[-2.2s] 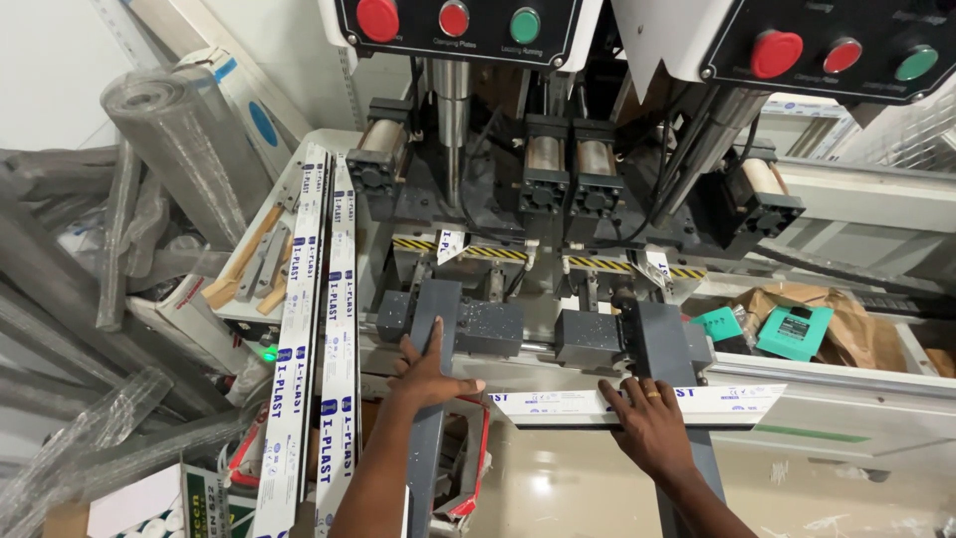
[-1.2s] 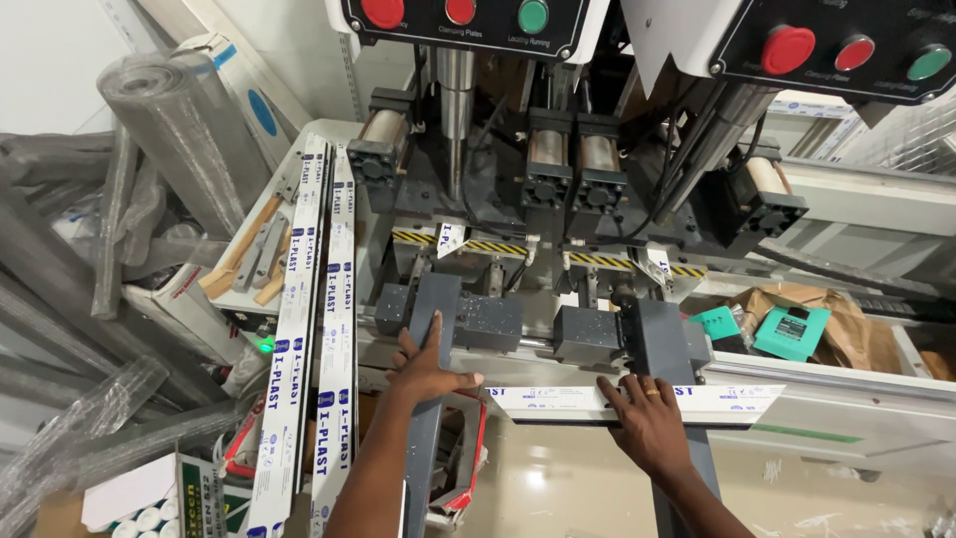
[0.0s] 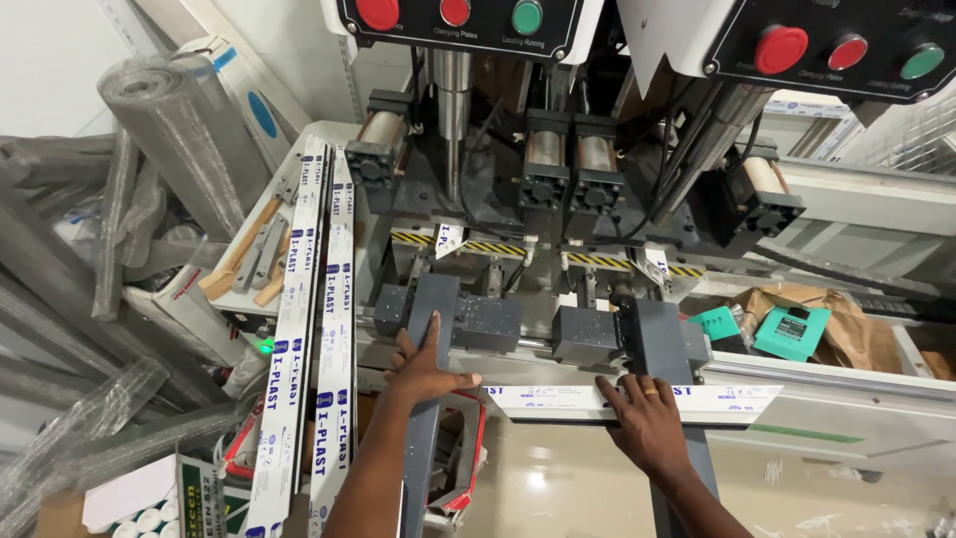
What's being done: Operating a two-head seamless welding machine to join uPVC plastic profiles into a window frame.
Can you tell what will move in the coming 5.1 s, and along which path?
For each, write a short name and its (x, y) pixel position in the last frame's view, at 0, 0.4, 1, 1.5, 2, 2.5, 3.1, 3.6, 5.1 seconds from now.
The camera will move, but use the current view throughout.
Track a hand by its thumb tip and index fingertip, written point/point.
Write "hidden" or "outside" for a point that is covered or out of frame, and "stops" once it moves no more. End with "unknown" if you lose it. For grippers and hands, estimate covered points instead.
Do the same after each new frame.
short mitred white uPVC profile: (630, 402) (630, 402) (630, 403) (631, 403) (631, 404) (631, 404) (633, 404) (633, 404) (613, 392)
U-shaped welded white uPVC frame: (448, 238) (448, 238) (448, 238) (448, 238) (448, 238) (448, 238) (448, 238) (448, 238) (452, 198)
left hand: (479, 384)/(433, 312) (479, 385)/(433, 313) (479, 385)/(434, 313) (479, 385)/(434, 313) (479, 387)/(434, 313) (479, 384)/(434, 312) (472, 384)/(426, 312) (470, 384)/(425, 312) (464, 221)/(433, 216)

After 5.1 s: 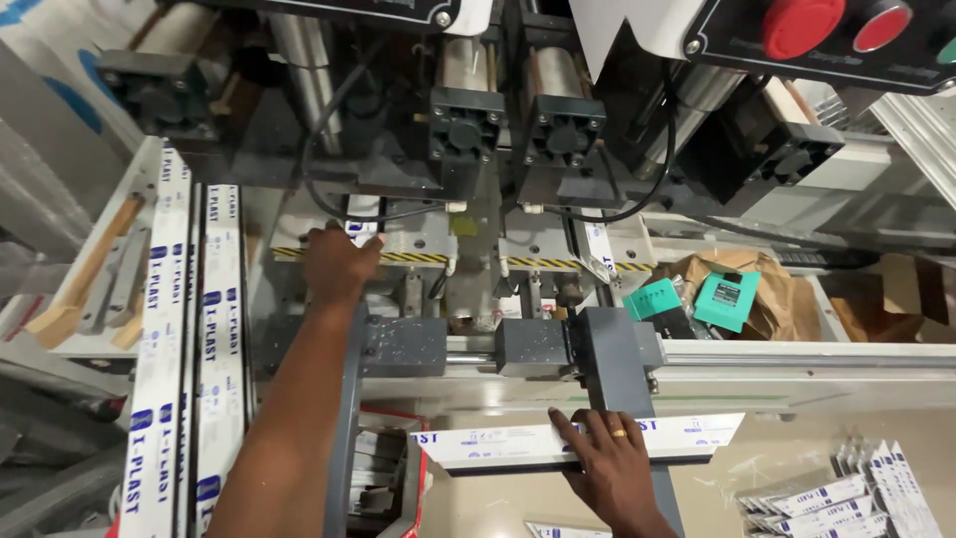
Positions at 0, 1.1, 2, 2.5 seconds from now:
short mitred white uPVC profile: (575, 444) (575, 449) (590, 492) (538, 372)
U-shaped welded white uPVC frame: (361, 218) (361, 213) (342, 278) (334, 403)
left hand: (382, 241)/(343, 237) (379, 234)/(358, 250) (365, 341)/(345, 349) (347, 537)/(308, 496)
right hand: (570, 471)/(553, 405) (573, 482)/(556, 410) (584, 524)/(585, 445) (496, 403)/(505, 323)

